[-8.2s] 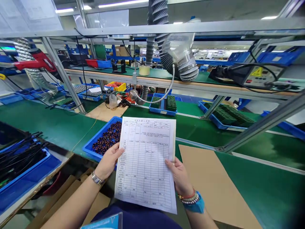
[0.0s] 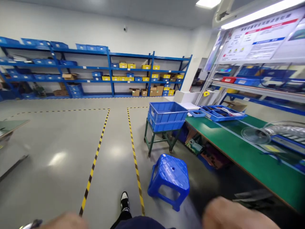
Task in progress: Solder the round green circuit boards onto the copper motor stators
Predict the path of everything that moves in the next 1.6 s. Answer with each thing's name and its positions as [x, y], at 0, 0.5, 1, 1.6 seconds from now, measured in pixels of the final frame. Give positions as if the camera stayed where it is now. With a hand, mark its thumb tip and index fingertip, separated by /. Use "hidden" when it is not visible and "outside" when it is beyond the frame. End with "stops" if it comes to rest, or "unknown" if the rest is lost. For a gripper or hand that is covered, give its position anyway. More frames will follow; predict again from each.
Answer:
empty blue plastic tray: [168, 111] [168, 111] [167, 111] [153, 105]

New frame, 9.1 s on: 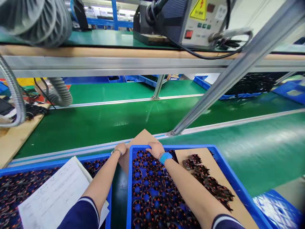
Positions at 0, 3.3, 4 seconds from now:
blue tray of stators with cardboard insert: [183, 191] [201, 209] outside
left hand: [128, 145]/[127, 143] [140, 200]/[134, 189] outside

